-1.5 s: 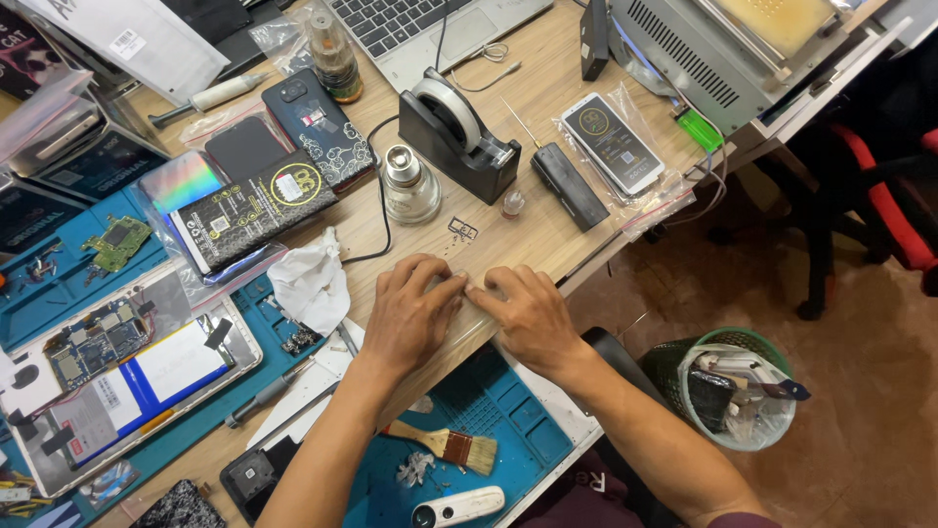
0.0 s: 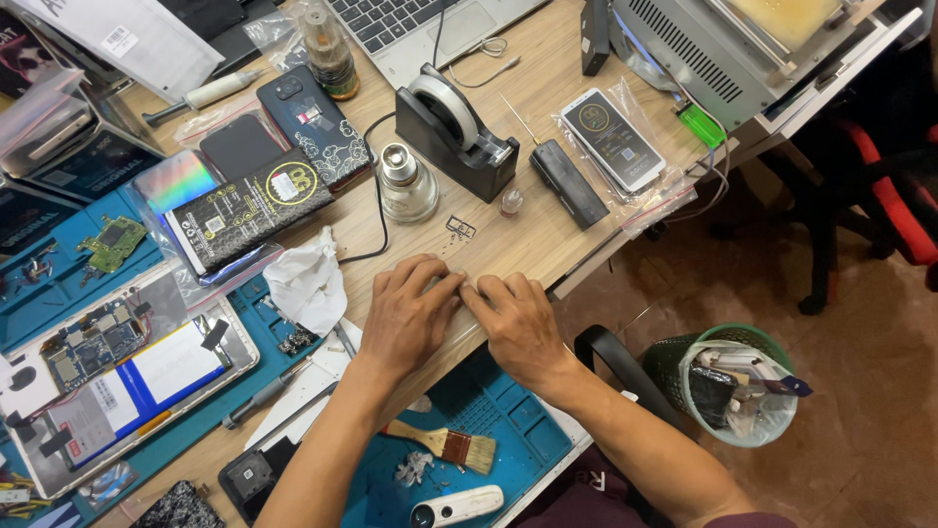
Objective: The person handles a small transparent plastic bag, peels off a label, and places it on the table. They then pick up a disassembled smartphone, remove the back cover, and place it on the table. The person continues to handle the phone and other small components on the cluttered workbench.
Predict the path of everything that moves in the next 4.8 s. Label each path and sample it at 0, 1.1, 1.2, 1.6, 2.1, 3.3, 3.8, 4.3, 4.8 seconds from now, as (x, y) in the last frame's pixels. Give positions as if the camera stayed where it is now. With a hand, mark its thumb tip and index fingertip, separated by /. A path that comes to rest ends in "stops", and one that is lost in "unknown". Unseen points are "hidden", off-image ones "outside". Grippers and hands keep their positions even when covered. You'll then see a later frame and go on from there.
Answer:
transparent phone back cover with labels: (460, 329) (460, 329) (460, 329) (460, 329) (436, 327) (428, 372) (393, 306) (360, 294) (370, 295)
left hand: (456, 297)/(461, 284) (453, 302)/(450, 245) (449, 299)/(438, 251) (425, 292)/(422, 254) (392, 305)/(380, 267) (391, 337)/(335, 292) (359, 383)/(363, 356) (393, 381)/(364, 360) (363, 369)/(379, 350)
right hand: (485, 303)/(463, 293) (511, 284)/(489, 259) (497, 296)/(486, 277) (490, 301)/(483, 280) (468, 299)/(460, 294) (426, 346)/(420, 332) (426, 373)/(419, 373) (423, 359)/(416, 298) (421, 356)/(414, 312)

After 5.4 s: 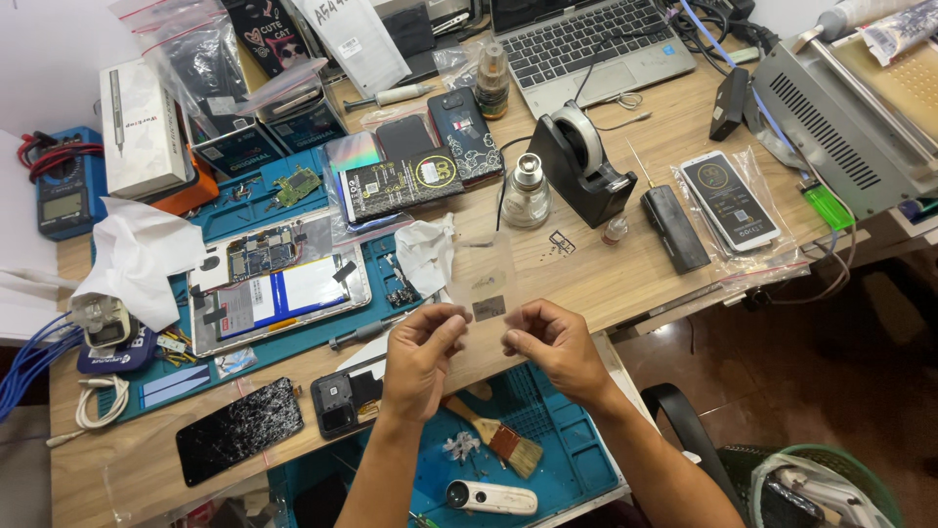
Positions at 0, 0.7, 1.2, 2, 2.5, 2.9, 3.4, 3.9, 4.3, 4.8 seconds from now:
transparent phone back cover with labels: (485, 298) (481, 308) (482, 308) (491, 304) (489, 304) (476, 333) (491, 350) (495, 346) (498, 333) (496, 343)
left hand: (462, 319)/(461, 309) (456, 307)/(437, 271) (449, 303)/(463, 288) (468, 320)/(482, 301) (467, 319)/(439, 273) (431, 289)/(433, 277) (456, 303)/(470, 301) (432, 283)/(443, 320) (462, 301)/(456, 281) (482, 317)/(462, 288)
right hand: (503, 335)/(505, 325) (502, 341)/(506, 330) (503, 342)/(503, 326) (510, 338)/(510, 323) (508, 337)/(509, 323) (502, 360)/(499, 342) (521, 354)/(508, 338) (527, 347)/(512, 326) (535, 341)/(524, 318) (524, 348)/(512, 328)

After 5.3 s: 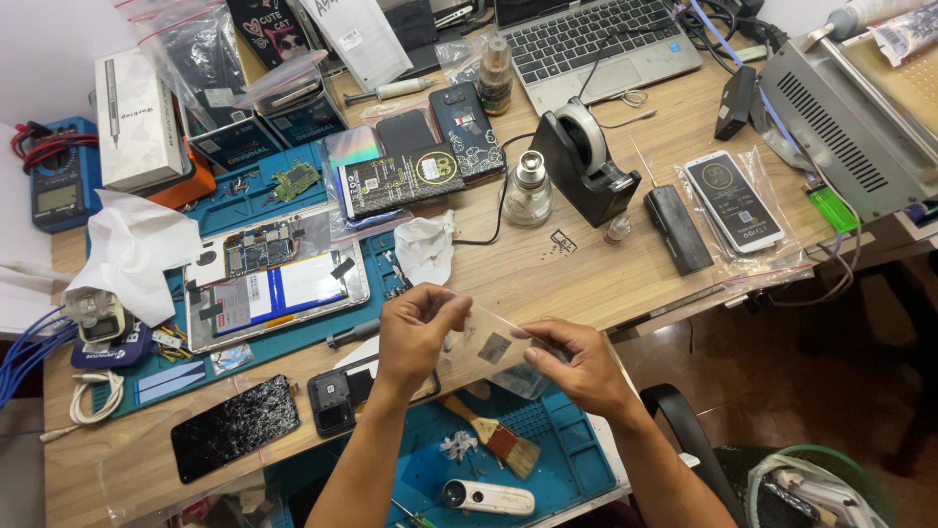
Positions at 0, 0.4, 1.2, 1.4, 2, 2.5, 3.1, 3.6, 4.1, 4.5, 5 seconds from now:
transparent phone back cover with labels: (491, 348) (491, 346) (488, 316) (489, 329) (482, 329) (468, 324) (489, 317) (421, 366) (351, 396) (358, 395) (353, 435)
black phone midframe with camera module: (352, 397) (352, 397) (352, 397) (352, 397) (352, 397) (352, 397) (352, 397) (352, 397) (352, 397) (351, 399) (345, 440)
left hand: (474, 297)/(468, 304) (466, 290)/(466, 310) (473, 350)/(478, 344) (470, 366)/(474, 364) (482, 405)/(479, 384) (457, 392)/(454, 374) (487, 385)/(480, 367) (407, 445)/(429, 469) (338, 483)/(352, 483) (392, 458)/(400, 453) (279, 494)/(324, 396)
right hand: (521, 352)/(508, 334) (520, 350)/(508, 332) (520, 344)/(523, 348) (532, 359)/(531, 360) (524, 360)/(528, 362) (504, 367)/(502, 348) (521, 356)/(517, 329) (475, 358)/(450, 339) (392, 427)/(355, 364) (407, 416)/(348, 368) (404, 468)/(361, 396)

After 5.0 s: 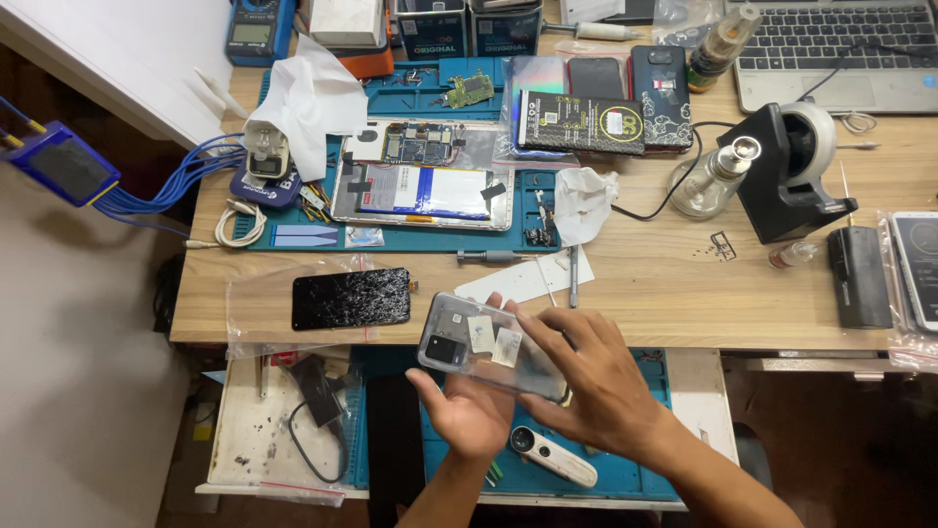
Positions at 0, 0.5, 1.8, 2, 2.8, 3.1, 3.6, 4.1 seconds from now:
transparent phone back cover with labels: (492, 348) (537, 358) (533, 347) (526, 334) (562, 330) (590, 356) (612, 373) (608, 378)
black phone midframe with camera module: (492, 349) (533, 360) (528, 350) (522, 336) (559, 331) (586, 357) (606, 374) (602, 379)
left hand: (410, 373)/(471, 302) (453, 355)/(520, 293) (462, 316)/(494, 271) (457, 303)/(490, 251) (520, 309)/(522, 290) (550, 328)/(553, 304) (578, 343)/(583, 319) (577, 347)/(583, 335)
right hand: (526, 397)/(520, 314) (545, 417)/(560, 351) (615, 388)/(599, 325) (600, 357)/(587, 369) (607, 362)/(600, 335) (620, 347)/(619, 304) (608, 333)/(615, 285) (606, 338)/(606, 299)

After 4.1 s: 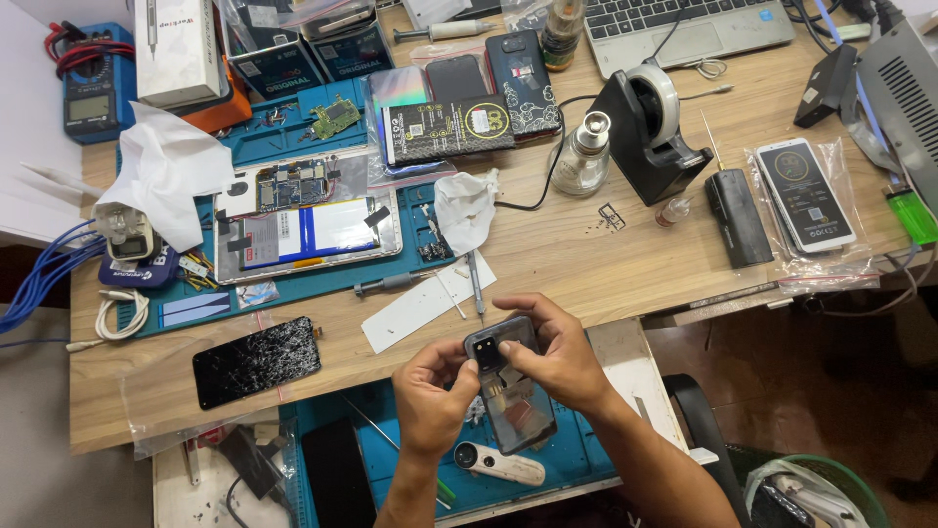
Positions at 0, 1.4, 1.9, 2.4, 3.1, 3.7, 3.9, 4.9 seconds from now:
transparent phone back cover with labels: (510, 384) (477, 361) (476, 365) (492, 383) (492, 388) (490, 385) stops
black phone midframe with camera module: (510, 384) (476, 362) (474, 367) (492, 382) (494, 388) (495, 385) (500, 385) (503, 381)
left hand: (475, 361)/(478, 348) (416, 337)/(420, 326) (416, 337)/(422, 326) (435, 340)/(444, 329) (434, 342)/(444, 330) (435, 337)/(445, 323) (443, 336)/(455, 319) (530, 404)/(461, 302)
right hand: (501, 345)/(494, 305) (509, 340)/(512, 348) (511, 335)/(508, 343) (516, 326)/(518, 351) (510, 348)/(518, 361) (509, 371)/(509, 367) (510, 362)/(518, 370) (508, 357)/(515, 373)

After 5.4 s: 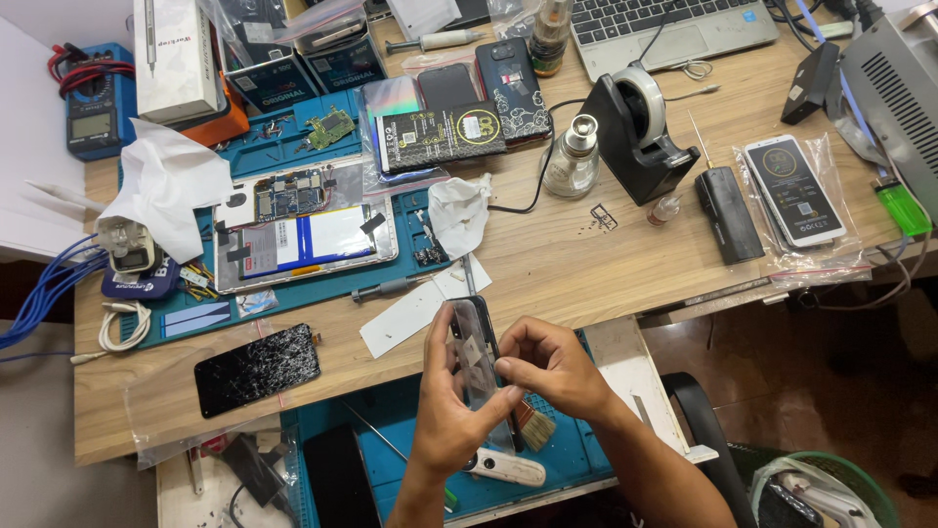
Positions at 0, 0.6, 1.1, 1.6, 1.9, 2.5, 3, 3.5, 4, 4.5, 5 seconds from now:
transparent phone back cover with labels: (481, 374) (447, 368) (426, 369) (453, 362) (457, 367) (454, 371) (460, 376) (454, 377) (469, 388) (454, 385) (449, 383)
black phone midframe with camera module: (490, 373) (514, 341) (546, 288) stops
left hand: (518, 388)/(451, 304) (460, 383)/(428, 297) (403, 352)/(425, 299) (439, 339)/(402, 308) (463, 354)/(413, 310) (456, 350)/(403, 314) (471, 359)/(419, 319) (458, 355)/(408, 315) (473, 369)/(425, 321) (450, 356)/(401, 321) (450, 349)/(399, 317)
right hand: (497, 365)/(503, 359) (540, 319)/(541, 319) (567, 270)/(564, 265) (471, 404)/(467, 359) (488, 395)/(484, 349) (493, 403)/(478, 338) (494, 404)/(473, 322) (507, 426)/(482, 363) (499, 408)/(481, 326) (519, 485)/(487, 407) (498, 461)/(478, 369)

